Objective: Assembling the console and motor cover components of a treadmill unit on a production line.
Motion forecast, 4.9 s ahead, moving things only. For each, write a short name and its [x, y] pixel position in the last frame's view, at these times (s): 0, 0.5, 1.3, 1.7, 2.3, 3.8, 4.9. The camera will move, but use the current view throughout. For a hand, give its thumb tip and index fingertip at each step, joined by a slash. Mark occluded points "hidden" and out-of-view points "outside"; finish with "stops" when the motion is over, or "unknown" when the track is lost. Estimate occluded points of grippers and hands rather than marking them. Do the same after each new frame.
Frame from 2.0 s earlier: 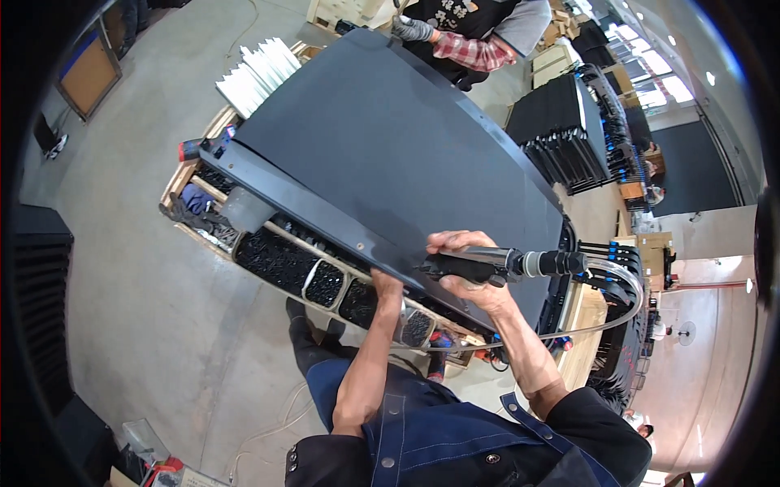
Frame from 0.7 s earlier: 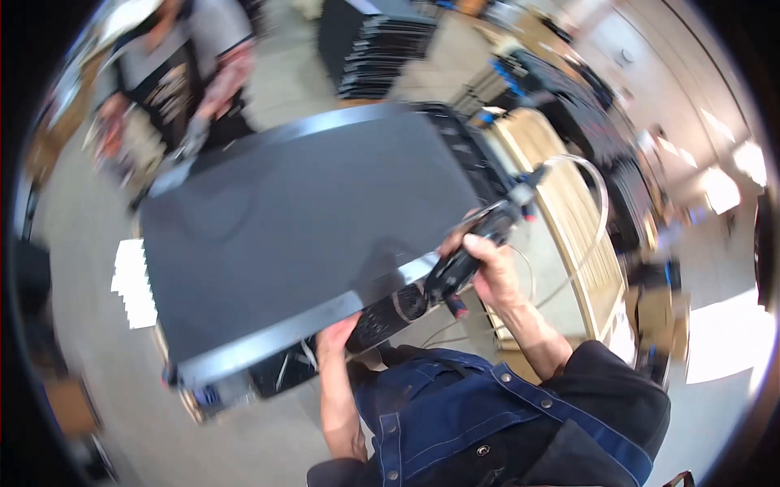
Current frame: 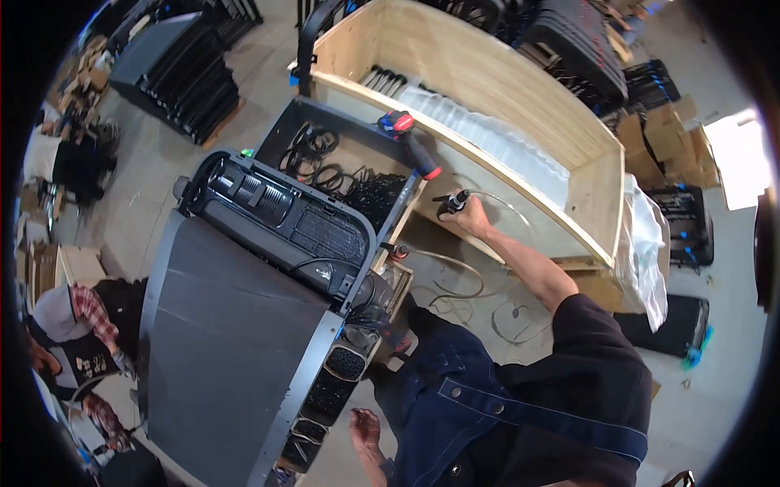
black pneumatic screwdriver: [453, 203] [426, 202] [426, 202] [426, 202] [426, 202] hidden hidden
orange pneumatic screwdriver: [399, 253] [399, 253] [413, 247] [464, 261] [497, 344] [344, 419] [414, 337]
left hand: [348, 413]/[353, 412] [368, 409]/[372, 408] [343, 373]/[328, 374] [336, 393]/[332, 389] [322, 395]/[323, 388] [322, 417]/[325, 411] [364, 345]/[369, 339]
right hand: [443, 218]/[447, 201] [445, 233]/[445, 229] [411, 248]/[410, 238] [479, 251]/[477, 240] [523, 306]/[494, 296] [338, 407]/[324, 385] [403, 324]/[399, 286]

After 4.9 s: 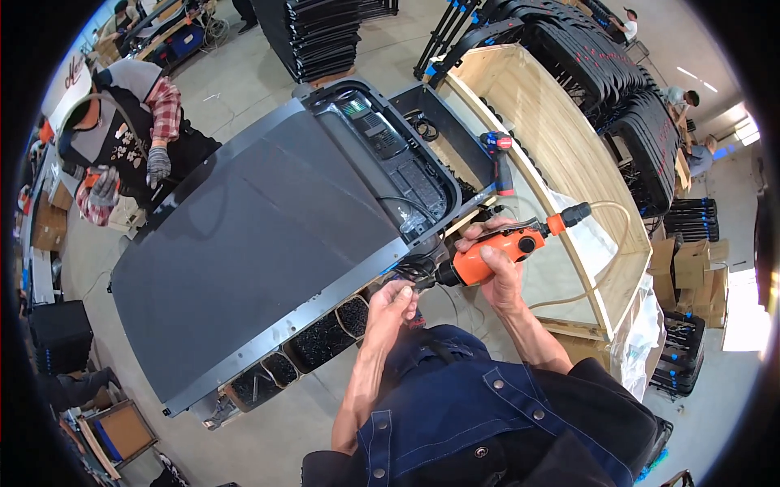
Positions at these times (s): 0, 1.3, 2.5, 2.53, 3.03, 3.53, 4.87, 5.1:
orange pneumatic screwdriver: [497, 253] [418, 243] [437, 263] [436, 262] [408, 282] [278, 356] [262, 346] [264, 342]
left hand: [407, 287]/[412, 285] [396, 303]/[406, 297] [361, 324]/[369, 312] [361, 325]/[368, 312] [351, 332]/[351, 325] [301, 320]/[312, 318] [267, 375]/[279, 368] [267, 379]/[279, 370]
right hand: [485, 249]/[489, 223] [390, 270]/[386, 241] [427, 272]/[421, 226] [427, 271]/[419, 227] [395, 278]/[395, 247] [263, 363]/[248, 343] [253, 352]/[245, 318] [254, 346]/[247, 314]

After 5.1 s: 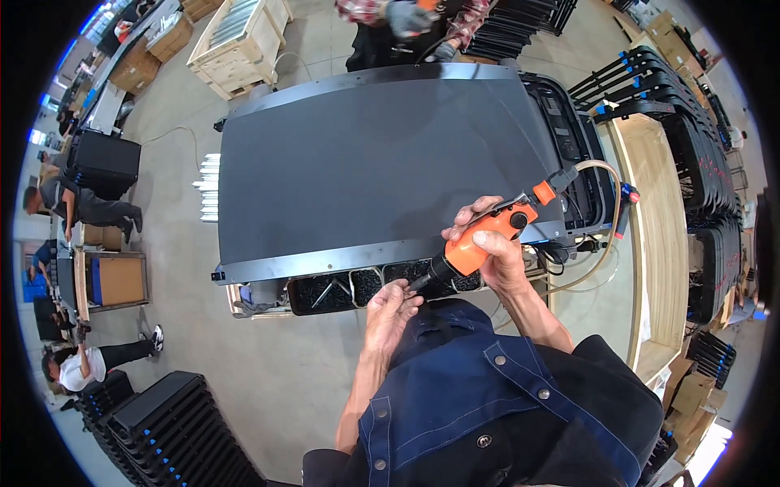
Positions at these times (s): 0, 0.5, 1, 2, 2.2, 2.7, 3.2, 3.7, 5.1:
orange pneumatic screwdriver: [487, 239] [459, 249] [397, 281] [299, 269] [288, 252] [287, 261] [369, 259] [349, 261] [184, 278]
left hand: [395, 286]/[406, 283] [372, 292]/[381, 284] [349, 290]/[361, 286] [346, 302]/[360, 290] [344, 303]/[359, 287] [397, 278]/[404, 272] [362, 299]/[369, 295] [307, 312]/[317, 306] [171, 299]/[183, 289]
right hand: [480, 237]/[478, 206] [451, 247]/[453, 217] [381, 279]/[399, 248] [286, 284]/[275, 265] [279, 273]/[268, 253] [284, 282]/[267, 257] [345, 275]/[350, 243] [330, 277]/[331, 245] [189, 303]/[177, 288]

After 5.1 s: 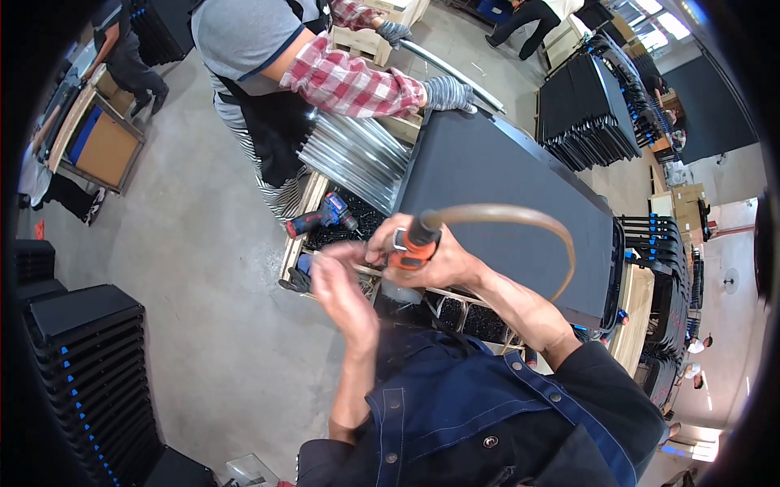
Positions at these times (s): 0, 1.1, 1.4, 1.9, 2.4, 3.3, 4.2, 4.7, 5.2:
orange pneumatic screwdriver: [412, 247] [512, 273] [573, 330] [579, 377] [578, 378] [570, 339] [627, 351] hidden hidden
left hand: [332, 255]/[357, 250] [417, 246]/[422, 252] [465, 324]/[464, 332] [436, 335]/[433, 334] [420, 312]/[411, 308] [465, 333]/[460, 327] [640, 325]/[638, 324] [622, 303]/[622, 300] [624, 301]/[624, 299]
right hand: [391, 280]/[377, 250] [461, 299]/[459, 264] [550, 335]/[557, 322] [577, 372]/[578, 373] [566, 379]/[568, 380] [560, 343]/[562, 341] [613, 353]/[609, 350] [573, 302]/[567, 301] [584, 299]/[581, 299]

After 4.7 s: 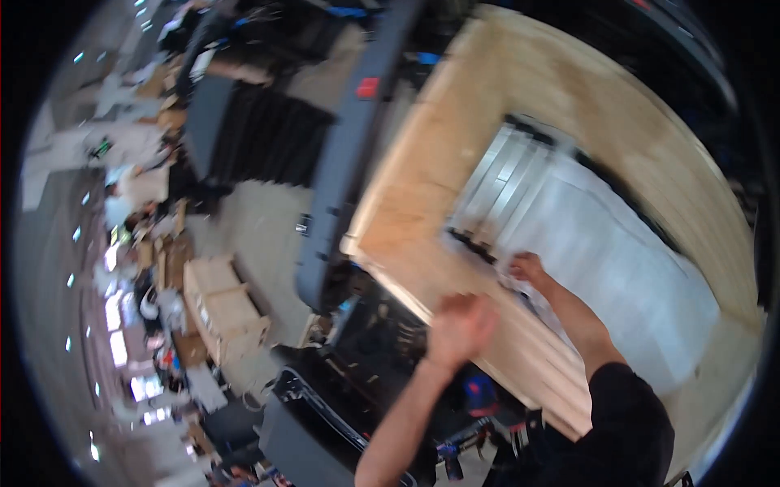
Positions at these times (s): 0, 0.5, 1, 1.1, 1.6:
steel roller with black pulley: hidden [509, 264] [596, 400] [533, 463] outside
left hand: [493, 308]/[486, 302] [486, 304]/[481, 299] [571, 447]/[603, 460] outside outside
right hand: [513, 259]/[514, 256] [512, 248]/[510, 250] [606, 469]/[609, 447] outside [435, 434]/[440, 419]

